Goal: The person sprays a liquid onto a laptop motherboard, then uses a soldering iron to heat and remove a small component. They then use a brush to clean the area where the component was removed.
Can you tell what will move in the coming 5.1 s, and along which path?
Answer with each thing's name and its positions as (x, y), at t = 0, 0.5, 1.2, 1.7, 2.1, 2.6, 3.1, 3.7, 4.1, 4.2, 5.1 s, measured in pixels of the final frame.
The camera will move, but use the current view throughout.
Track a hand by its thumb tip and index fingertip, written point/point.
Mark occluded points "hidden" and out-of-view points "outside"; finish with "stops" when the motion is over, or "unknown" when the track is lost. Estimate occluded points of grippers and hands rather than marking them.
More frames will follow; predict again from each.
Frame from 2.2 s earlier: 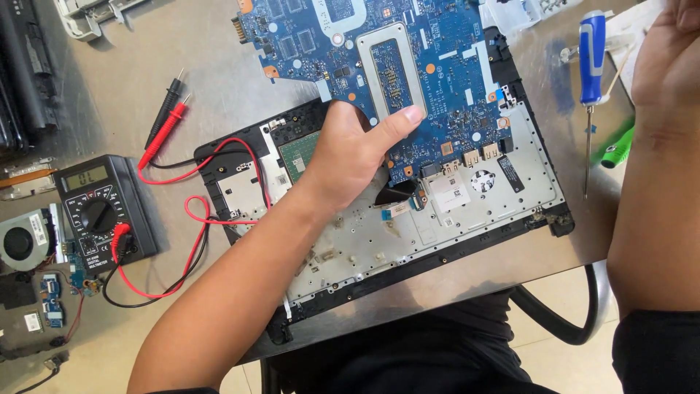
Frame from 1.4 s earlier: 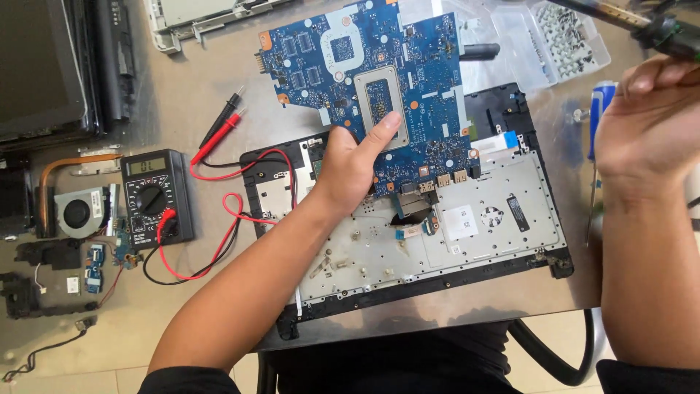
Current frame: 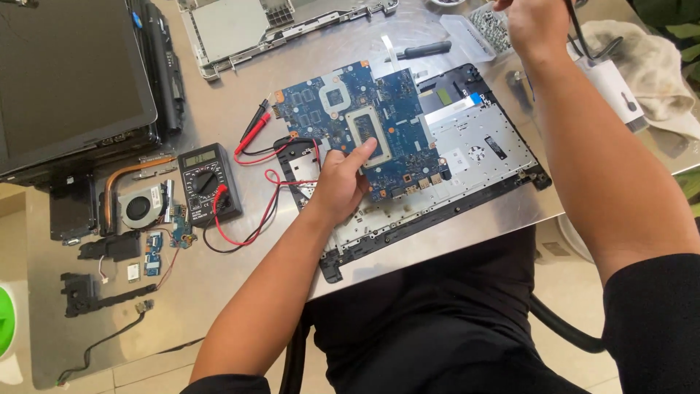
blue laptop motherboard: (365, 129) (351, 118) (374, 61) (372, 62) (368, 66) (365, 67) (365, 66) (366, 67) (361, 68) stops
soldering iron with green and black handle: hidden hidden (518, 23) (501, 53) (528, 67) (523, 73) (521, 69) (522, 68) (514, 70) (513, 68) (519, 64)
left hand: (372, 143)/(339, 169) (354, 140)/(350, 139) (386, 76)/(361, 95) (385, 78)/(369, 90) (386, 81)/(379, 87) (383, 81)/(380, 84) (382, 78)/(381, 77) stops

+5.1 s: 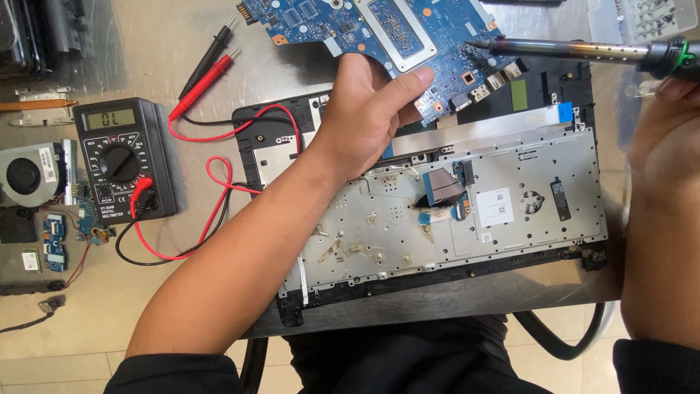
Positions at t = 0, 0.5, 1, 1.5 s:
left hand: (430, 74)/(432, 55) (429, 83)/(420, 63) (429, 84)/(424, 62) (433, 83)/(435, 59)

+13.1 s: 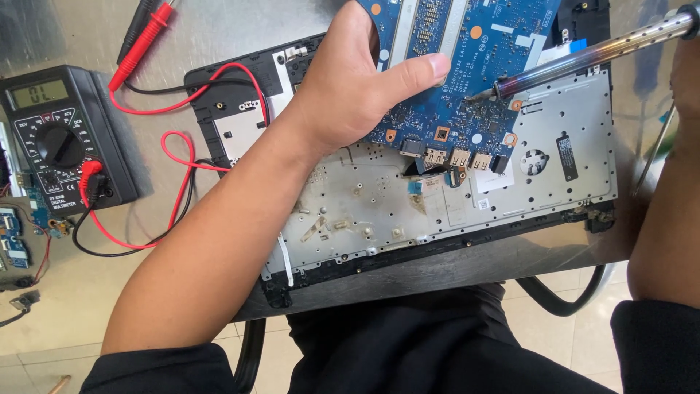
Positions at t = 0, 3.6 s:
left hand: (442, 64)/(425, 35) (432, 66)/(386, 39)

